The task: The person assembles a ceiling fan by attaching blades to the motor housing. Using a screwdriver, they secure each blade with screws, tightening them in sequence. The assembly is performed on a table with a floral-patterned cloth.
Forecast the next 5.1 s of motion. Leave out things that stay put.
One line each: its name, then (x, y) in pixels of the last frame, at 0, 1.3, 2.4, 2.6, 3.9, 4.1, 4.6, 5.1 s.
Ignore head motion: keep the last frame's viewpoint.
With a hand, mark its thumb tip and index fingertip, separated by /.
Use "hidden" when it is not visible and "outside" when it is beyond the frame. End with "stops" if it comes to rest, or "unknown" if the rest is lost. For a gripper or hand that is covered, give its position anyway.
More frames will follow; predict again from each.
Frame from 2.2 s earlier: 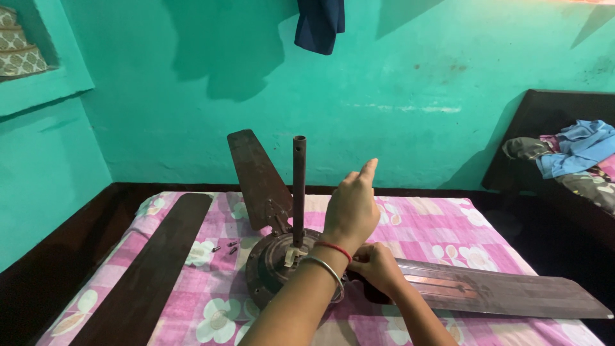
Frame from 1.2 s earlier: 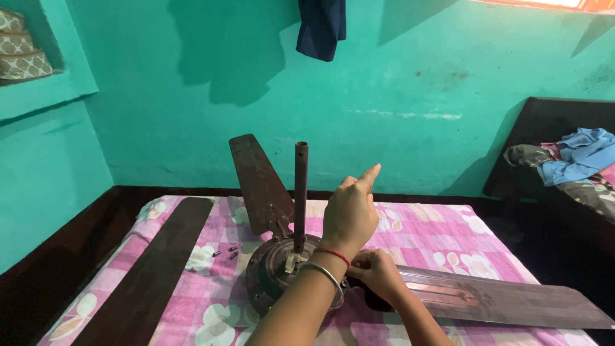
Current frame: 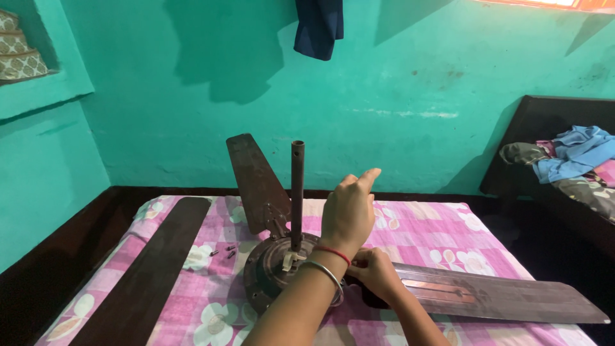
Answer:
glossy brown fan blade: (480, 295) (481, 297) (500, 284) stops
left hand: (371, 196)/(376, 168) (375, 193)/(379, 169) (367, 190)/(367, 169) (371, 194)/(367, 171) (369, 198)/(368, 171) (371, 197)/(373, 168) (364, 192)/(361, 170) (363, 190)/(364, 161)
right hand: (346, 268)/(349, 264) (346, 270)/(345, 271) (459, 284)/(458, 279) (461, 283)/(459, 279) (461, 285)/(459, 282) stops

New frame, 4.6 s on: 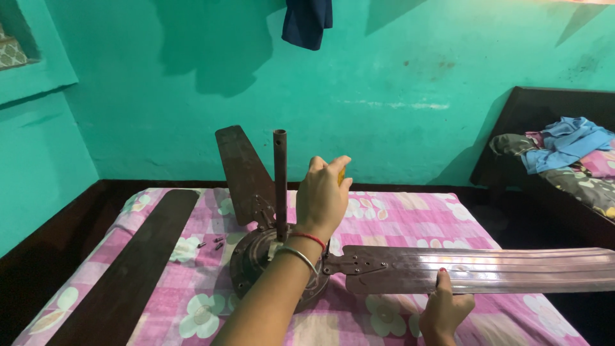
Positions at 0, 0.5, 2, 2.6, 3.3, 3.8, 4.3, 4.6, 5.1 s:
yellow-handled screwdriver: (336, 199) (337, 199) hidden hidden (319, 232) (306, 337) (299, 340) hidden hidden
glossy brown fan blade: (480, 271) (480, 270) (479, 272) (478, 273) (471, 271) (467, 270) (464, 268) (463, 265) (442, 226)
left hand: (348, 181)/(345, 159) (347, 179)/(347, 150) (351, 186)/(349, 157) (355, 187)/(360, 159) (327, 223)/(306, 189) (276, 332)/(269, 321) (294, 316)/(300, 284) (310, 309)/(314, 283) (325, 302)/(323, 272)
right hand: (443, 271)/(441, 269) (445, 270)/(440, 271) (445, 272)/(440, 275) (445, 272)/(442, 271) (400, 267)/(391, 270) (390, 272)/(379, 274) (390, 267)/(383, 270) (392, 267)/(387, 266) (386, 257)/(376, 257)

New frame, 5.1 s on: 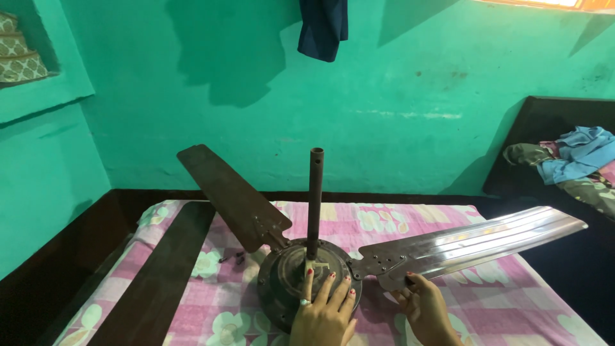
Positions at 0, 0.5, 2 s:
glossy brown fan blade: (473, 245) (483, 246) (437, 253)
left hand: (354, 323)/(351, 292) (359, 314)/(354, 281) (203, 292)/(195, 271)
right hand: (412, 276)/(401, 275) (397, 273)/(386, 273) (227, 292)/(221, 282)

